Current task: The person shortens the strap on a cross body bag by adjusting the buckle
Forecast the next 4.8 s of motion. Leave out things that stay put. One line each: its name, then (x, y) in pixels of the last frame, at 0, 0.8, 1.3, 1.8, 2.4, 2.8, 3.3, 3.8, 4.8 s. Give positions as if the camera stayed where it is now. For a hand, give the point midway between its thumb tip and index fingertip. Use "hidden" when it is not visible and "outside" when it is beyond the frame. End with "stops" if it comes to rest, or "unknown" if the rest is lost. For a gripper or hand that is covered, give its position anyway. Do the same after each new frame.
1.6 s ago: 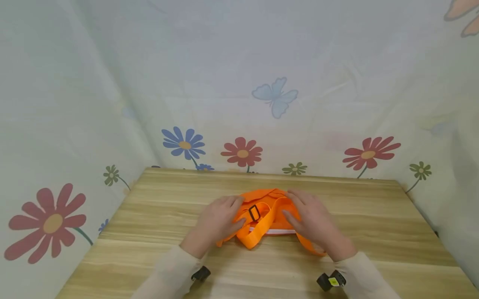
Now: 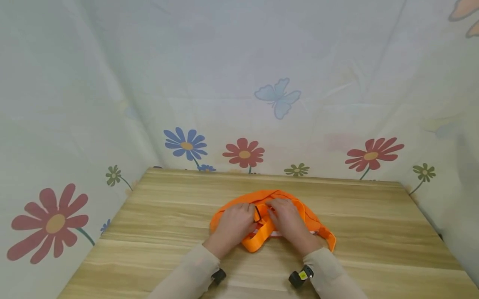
right hand: (261, 206) (265, 204) (256, 211) (261, 214) (261, 212) (257, 216) (260, 218) (258, 220) (262, 218)

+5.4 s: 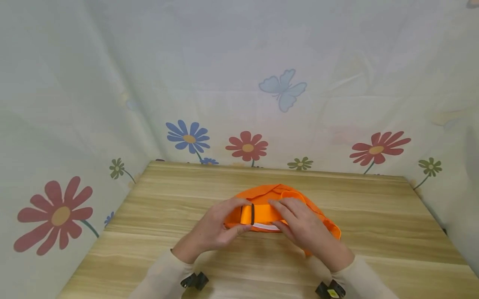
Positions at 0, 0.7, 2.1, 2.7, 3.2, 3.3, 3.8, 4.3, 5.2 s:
left hand: (247, 215) (248, 215) (244, 217) (247, 218) (248, 219) (249, 219) (251, 223) (248, 225) (235, 223)
right hand: (264, 211) (262, 214) (265, 216) (261, 217) (260, 216) (260, 216) (253, 222) (254, 224) (262, 225)

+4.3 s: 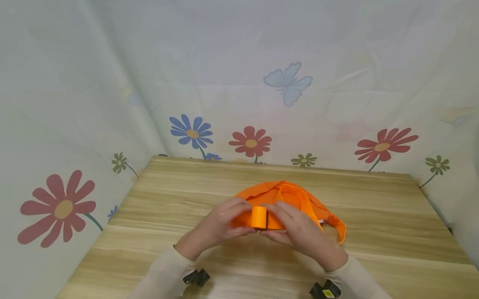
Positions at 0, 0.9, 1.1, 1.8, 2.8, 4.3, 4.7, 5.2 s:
left hand: (250, 221) (237, 219) (227, 219) (228, 218) (243, 218) (248, 220) (248, 219) (251, 222)
right hand: (256, 220) (265, 221) (267, 220) (264, 221) (265, 221) (267, 221) (264, 220) (257, 223)

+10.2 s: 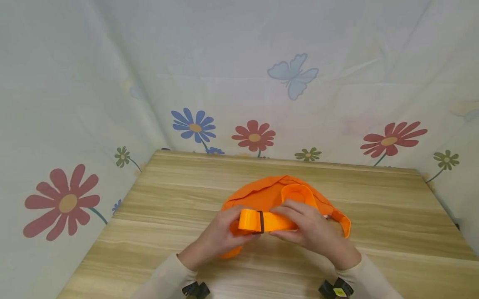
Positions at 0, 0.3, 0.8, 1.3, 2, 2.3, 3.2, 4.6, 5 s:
left hand: (254, 223) (256, 225) (254, 227) (252, 228) (240, 226) (228, 224) (245, 216) (253, 217) (254, 214)
right hand: (264, 222) (261, 224) (260, 225) (260, 227) (264, 225) (267, 223) (262, 217) (277, 219) (275, 219)

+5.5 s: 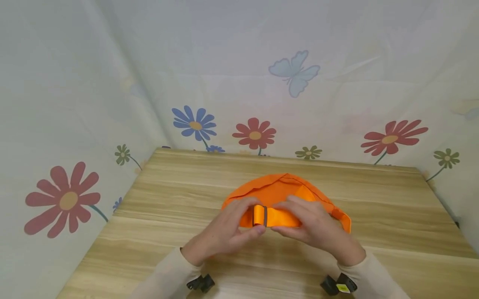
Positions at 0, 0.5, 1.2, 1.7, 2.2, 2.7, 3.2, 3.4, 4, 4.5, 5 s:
left hand: (259, 214) (251, 213) (256, 215) (248, 210) (252, 214) stops

